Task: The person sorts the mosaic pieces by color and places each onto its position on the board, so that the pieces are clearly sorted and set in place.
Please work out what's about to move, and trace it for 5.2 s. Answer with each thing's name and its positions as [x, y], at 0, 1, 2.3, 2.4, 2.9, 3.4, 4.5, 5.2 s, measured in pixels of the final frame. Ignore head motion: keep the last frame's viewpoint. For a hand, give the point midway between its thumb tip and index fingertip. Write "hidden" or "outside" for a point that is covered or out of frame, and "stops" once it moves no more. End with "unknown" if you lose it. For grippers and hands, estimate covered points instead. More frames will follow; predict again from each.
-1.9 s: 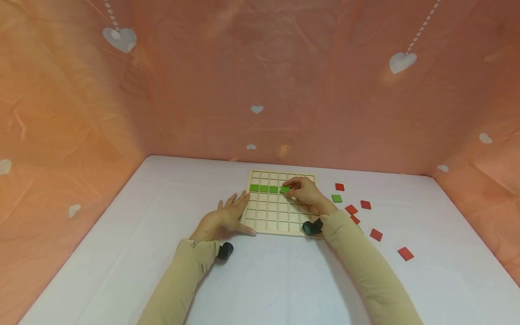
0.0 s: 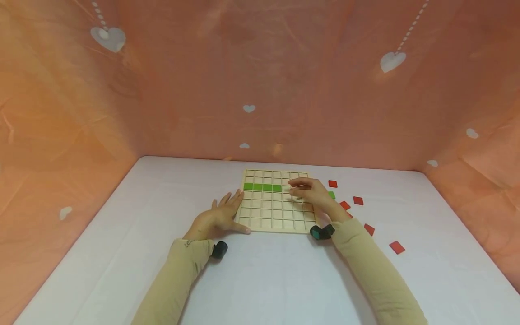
green square tile: [331, 195] [331, 195] [331, 195] [329, 194] [329, 195] [326, 196] [307, 190] [294, 188]
right hand: [286, 188] [309, 189] [326, 193] [326, 194] [326, 196] [323, 196] [304, 190] [290, 188]

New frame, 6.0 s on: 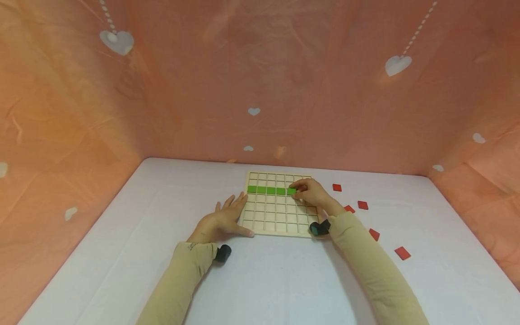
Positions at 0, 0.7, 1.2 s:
right hand: [288, 192] [288, 193] [299, 194]

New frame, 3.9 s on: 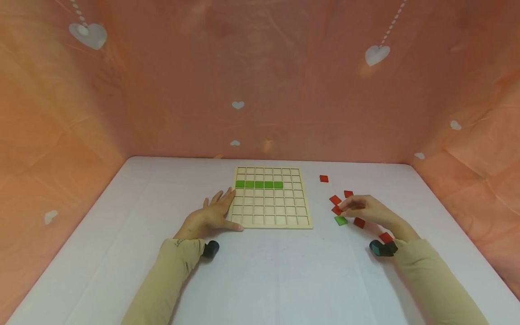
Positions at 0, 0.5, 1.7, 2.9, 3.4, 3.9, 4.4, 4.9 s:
green square tile: [341, 220] [341, 220] [341, 219] [333, 197] [328, 193] [319, 187] [309, 186] [300, 185]
right hand: [337, 212] [338, 221] [337, 220] [328, 198] [322, 193] [314, 189] [304, 186] [296, 185]

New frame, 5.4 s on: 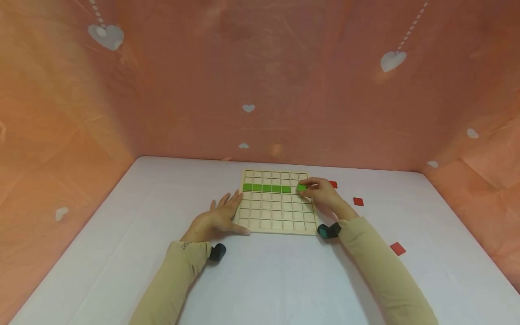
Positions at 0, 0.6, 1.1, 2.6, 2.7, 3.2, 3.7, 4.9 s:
right hand: [296, 189] [292, 189] [292, 190] [325, 191] [326, 192] [330, 194] [335, 198] [341, 204]

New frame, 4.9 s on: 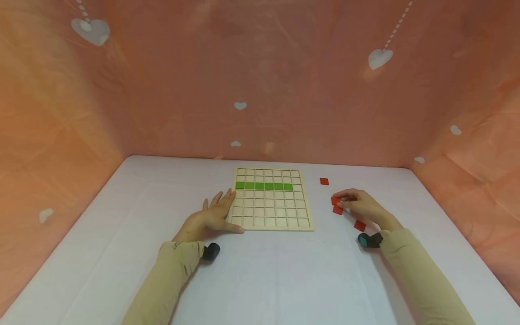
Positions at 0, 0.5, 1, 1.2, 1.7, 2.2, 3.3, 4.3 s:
red square tile: [336, 200] [335, 201] [333, 201] [333, 201] [332, 200] [326, 199] [309, 196] [289, 191]
right hand: [332, 201] [327, 204] [326, 202] [327, 201] [326, 201] [321, 199] [304, 196] [283, 192]

